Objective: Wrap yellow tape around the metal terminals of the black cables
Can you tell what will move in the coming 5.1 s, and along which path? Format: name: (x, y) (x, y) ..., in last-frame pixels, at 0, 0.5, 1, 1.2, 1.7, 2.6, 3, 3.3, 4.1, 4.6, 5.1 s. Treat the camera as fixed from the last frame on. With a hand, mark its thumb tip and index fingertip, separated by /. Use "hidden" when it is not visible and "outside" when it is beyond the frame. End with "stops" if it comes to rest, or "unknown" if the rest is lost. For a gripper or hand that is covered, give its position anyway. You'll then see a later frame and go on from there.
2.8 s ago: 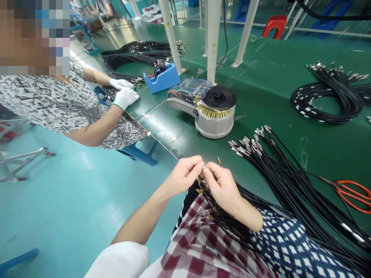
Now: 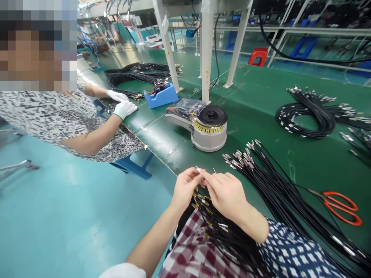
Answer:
orange-handled scissors: (336, 205) (336, 205) (336, 205) (336, 205) (336, 205) (335, 204) (332, 199) outside outside outside outside
black cable with metal terminal: hidden hidden hidden (255, 184) (252, 201) (236, 192) (301, 228) (303, 236) (299, 254) (297, 258) (296, 257)
left hand: (204, 175)/(204, 173) (198, 172)/(196, 170) (231, 210)/(226, 214) (231, 210)/(226, 213) (243, 184)/(241, 179) (243, 198)/(241, 195) (312, 238)/(288, 235) (296, 233)/(292, 240) (294, 255)/(298, 258) (289, 256)/(294, 258) (287, 259)/(294, 260)
right hand: (207, 181)/(201, 173) (241, 196)/(235, 187) (260, 188)/(263, 186) (261, 185)/(262, 188) (259, 218)/(262, 225) (341, 200)/(328, 192) (345, 209)/(332, 197) outside/(354, 216) outside outside outside

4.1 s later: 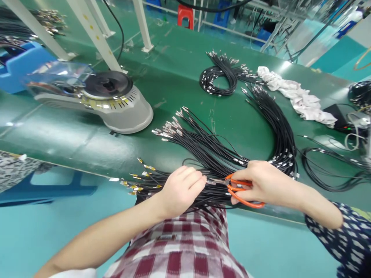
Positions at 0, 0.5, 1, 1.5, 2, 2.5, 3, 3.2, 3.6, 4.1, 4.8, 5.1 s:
orange-handled scissors: (235, 186) (233, 189) (233, 190) (231, 192) (230, 190) (231, 192) (247, 155) (239, 137) (227, 136) stops
black cable with metal terminal: (206, 181) (206, 184) (206, 183) (205, 186) (204, 185) (205, 186) (202, 173) (171, 150) (151, 162) (146, 164) stops
left hand: (203, 183)/(206, 183) (202, 185)/(205, 185) (200, 188)/(205, 186) (199, 188)/(204, 187) (198, 187)/(203, 187) (198, 189)/(205, 187) (196, 174)/(198, 175) (173, 154)/(176, 156) (149, 156)/(151, 152) (138, 153)/(149, 156) stops
right hand: (230, 196)/(246, 191) (229, 196)/(245, 193) (228, 195)/(243, 192) (226, 197)/(243, 195) (222, 202)/(241, 196) (227, 195)/(244, 195) (234, 154)/(238, 159) (241, 137)/(240, 135) (221, 131)/(220, 131) (128, 92)/(135, 100) (123, 92)/(129, 98) (109, 94)/(124, 93)

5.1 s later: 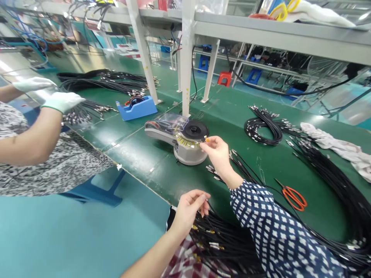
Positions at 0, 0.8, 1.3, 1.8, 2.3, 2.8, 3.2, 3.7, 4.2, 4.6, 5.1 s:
black cable with metal terminal: (209, 204) (223, 205) (225, 206) (224, 206) (223, 204) (222, 204) (224, 204) (224, 205) (224, 207) (215, 201) (206, 201)
piece of yellow tape: (206, 140) (226, 208) (225, 207) (225, 207) (225, 202) (223, 205) (224, 205) (224, 207) (223, 207) (215, 201) hidden
left hand: (207, 193)/(209, 198) (226, 210)/(225, 198) (230, 211)/(228, 198) (228, 213)/(228, 198) (223, 203)/(225, 195) (229, 212)/(221, 205) (229, 210)/(222, 211) (230, 214)/(222, 214) (229, 214)/(228, 216) (221, 205)/(217, 209) (211, 200)/(211, 201)
right hand: (200, 142)/(206, 141) (229, 209)/(231, 214) (229, 208)/(230, 213) (228, 208)/(230, 212) (230, 200)/(226, 205) (227, 205)/(227, 209) (225, 205)/(226, 209) (228, 207)/(230, 213) (225, 209)/(226, 211) (224, 208)/(223, 211) (225, 211)/(227, 210)

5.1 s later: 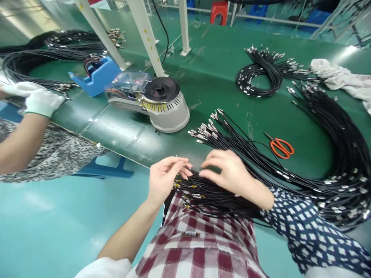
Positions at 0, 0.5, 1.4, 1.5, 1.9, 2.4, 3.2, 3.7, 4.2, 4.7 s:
black cable with metal terminal: hidden (224, 147) (221, 167) (220, 168) (210, 162) (216, 167) (218, 168) (214, 167) (211, 162) (213, 163)
piece of yellow tape: hidden hidden hidden hidden (226, 162) (218, 168) (219, 169) (218, 171) (214, 165) (217, 166)
left hand: (184, 161)/(187, 162) (172, 169)/(165, 186) (224, 174)/(226, 176) (222, 173)/(225, 175) (213, 164)/(215, 167) (219, 171)/(217, 160) (220, 174)/(220, 161) (219, 169)/(216, 170) (214, 165)/(211, 163) (218, 170)/(214, 155)
right hand: (202, 169)/(206, 168) (225, 144)/(229, 147) (226, 162)/(222, 164) (221, 162)/(221, 167) (230, 160)/(227, 156) (221, 170)/(226, 160) (226, 167)/(228, 162) (223, 168)/(225, 165) (216, 165)/(214, 166) (219, 165)/(220, 168)

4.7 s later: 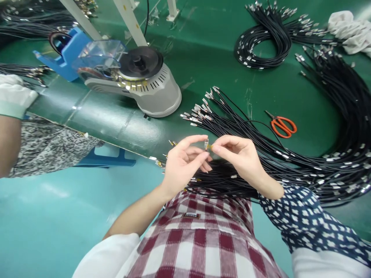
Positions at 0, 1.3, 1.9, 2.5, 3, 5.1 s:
left hand: (211, 152)/(207, 137) (212, 152)/(208, 140) (216, 155)/(206, 157) (214, 156)/(205, 156) (212, 155)/(210, 158) (199, 148)/(202, 148)
right hand: (212, 148)/(214, 151) (208, 147)/(212, 153) (210, 148)/(211, 152) (209, 150)/(211, 156) (206, 152)/(207, 152) unknown

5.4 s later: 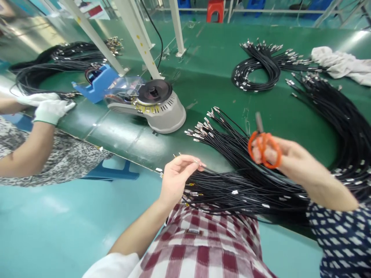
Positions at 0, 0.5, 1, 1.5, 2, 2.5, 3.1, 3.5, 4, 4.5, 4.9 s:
orange-handled scissors: (264, 146) (223, 176) (223, 176) (224, 177) (225, 178) (227, 177) (226, 173) (277, 129) stops
black cable with metal terminal: (204, 166) (198, 165) (197, 166) (198, 167) (198, 167) (199, 168) (198, 166) (201, 174) (194, 161) (186, 158) (181, 156)
left hand: (198, 163)/(198, 163) (198, 164)/(197, 163) (199, 164)/(198, 164) (199, 165)/(198, 165) (199, 165)/(199, 165) (199, 166)/(197, 165) (198, 165)/(197, 164) (199, 171)/(201, 172) (199, 162)/(201, 165) unknown
right hand: (263, 150)/(255, 151) (218, 177)/(229, 178) (217, 175)/(231, 179) (216, 178)/(234, 181) (215, 179)/(236, 182) (215, 186)/(235, 183) (218, 180)/(233, 180) (280, 132)/(283, 131) outside (150, 158)/(148, 153) (153, 103)/(161, 111)

